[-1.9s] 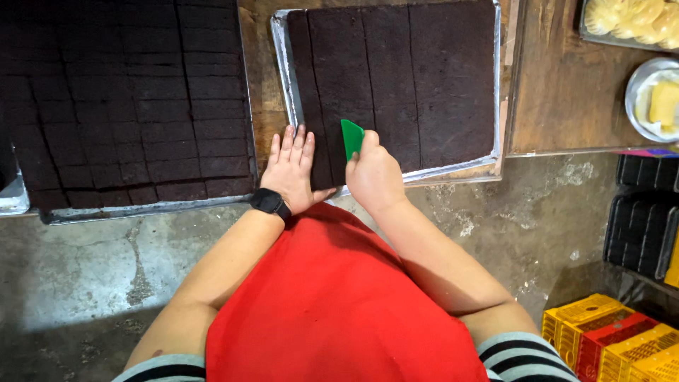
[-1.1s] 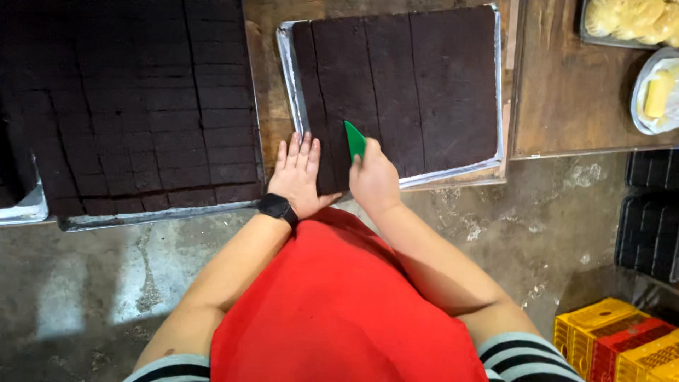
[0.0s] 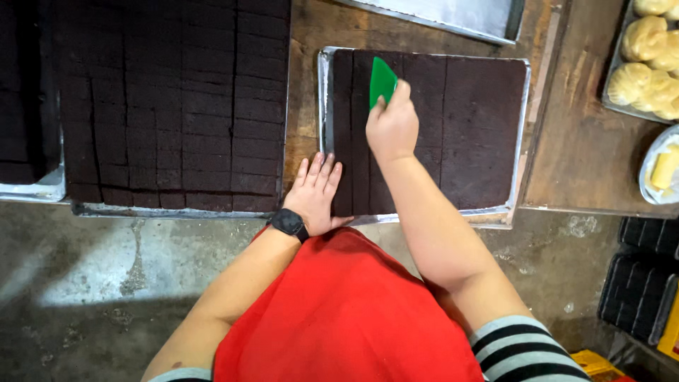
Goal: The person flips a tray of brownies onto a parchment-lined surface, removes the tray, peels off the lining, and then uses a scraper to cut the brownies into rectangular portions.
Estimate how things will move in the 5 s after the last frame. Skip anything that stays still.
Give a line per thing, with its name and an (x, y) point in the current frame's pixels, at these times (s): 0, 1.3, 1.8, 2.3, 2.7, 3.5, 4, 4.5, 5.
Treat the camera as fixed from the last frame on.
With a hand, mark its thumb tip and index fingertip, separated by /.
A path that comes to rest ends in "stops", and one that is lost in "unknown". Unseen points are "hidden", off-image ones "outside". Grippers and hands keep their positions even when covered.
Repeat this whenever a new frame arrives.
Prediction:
green plastic scraper: (382, 84) (406, 179) (396, 170) (388, 156) (393, 139) (396, 89) (392, 61) (389, 139) (544, 132)
left hand: (350, 220)/(336, 162) (348, 218)/(337, 161) (350, 217)/(336, 160) (350, 218)/(335, 162) (349, 219)/(334, 162) (346, 215)/(334, 158) (347, 214)/(334, 157) (348, 215)/(332, 156) (363, 146)/(333, 100)
right hand: (381, 99)/(395, 81) (411, 178)/(427, 168) (398, 182)/(412, 174) (389, 170)/(399, 163) (392, 155)/(404, 144) (393, 105)/(408, 91) (393, 74)/(404, 64) (392, 140)/(404, 129) (554, 128)/(565, 120)

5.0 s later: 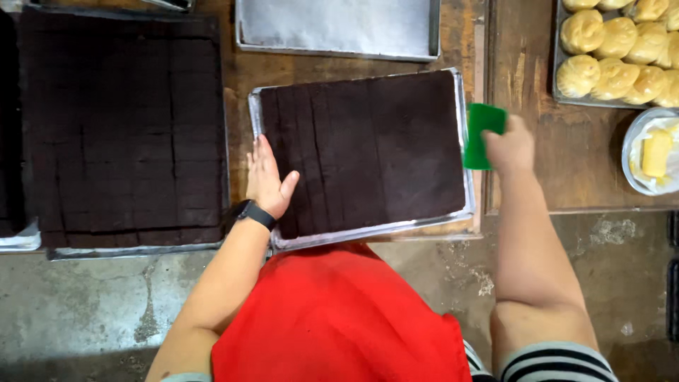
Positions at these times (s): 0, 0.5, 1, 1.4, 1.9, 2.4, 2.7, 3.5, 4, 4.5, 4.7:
green plastic scraper: (483, 136) (476, 122) (362, 192) (356, 182) (351, 174) (351, 165) (346, 147) (344, 95) (341, 91) (343, 114) (346, 139)
left hand: (298, 175)/(261, 138) (315, 178)/(275, 133) (339, 225)/(332, 169) (338, 225)/(331, 170) (336, 224)/(328, 169) (341, 215)/(333, 160) stops
right hand: (489, 131)/(501, 122) (476, 119)/(483, 110) (367, 192)/(376, 180) (360, 191)/(368, 180) (352, 183)/(360, 176) (352, 178)/(360, 166) (347, 156)/(355, 147) (346, 107)/(353, 92) (343, 103)/(351, 89) (347, 119)/(352, 105) (350, 144)/(357, 132)

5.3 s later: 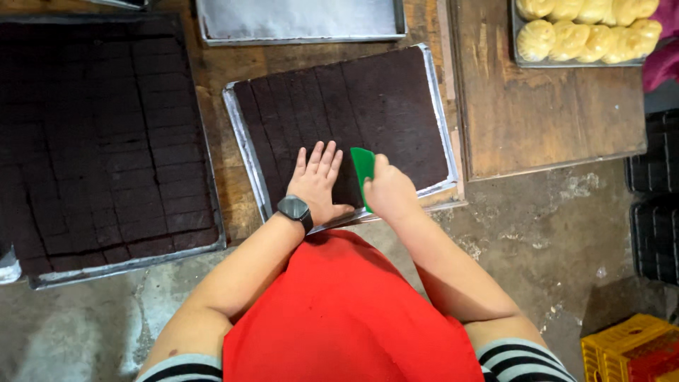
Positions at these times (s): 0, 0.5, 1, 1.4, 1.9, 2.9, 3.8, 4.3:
green plastic scraper: (363, 174) (361, 163) (356, 158) (356, 139) (345, 123) (341, 89) (453, 140) (472, 129)
small metal tray with brownie slab: (342, 138) (342, 138) (342, 138) (342, 138) (342, 138) (342, 138) (337, 141) (358, 135)
right hand: (369, 178)/(379, 167) (368, 175)/(375, 165) (361, 170)/(366, 159) (359, 154)/(365, 142) (349, 133)/(355, 126) (348, 92)/(352, 80) (461, 137)/(465, 125) (475, 125)/(482, 116)

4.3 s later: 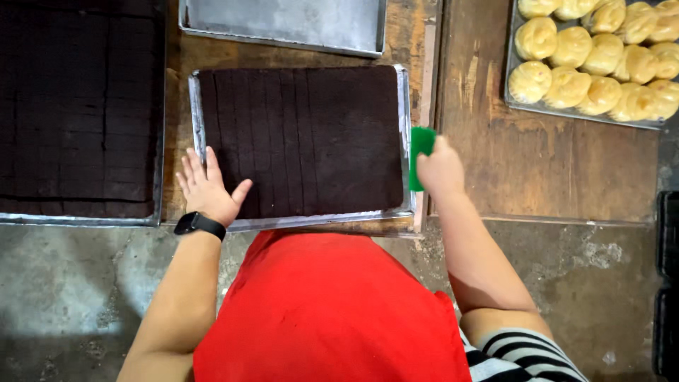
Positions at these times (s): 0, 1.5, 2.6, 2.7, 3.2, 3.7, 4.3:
green plastic scraper: (421, 157) (399, 200) (377, 192) (394, 196) (363, 185) (412, 190) (357, 177)
small metal tray with brownie slab: (302, 145) (289, 142) stops
right hand: (423, 153)/(434, 146) (404, 197)/(416, 186) (383, 194)/(395, 180) (398, 195)/(412, 184) (368, 190)/(379, 178) (415, 189)/(429, 177) (359, 189)/(371, 175)

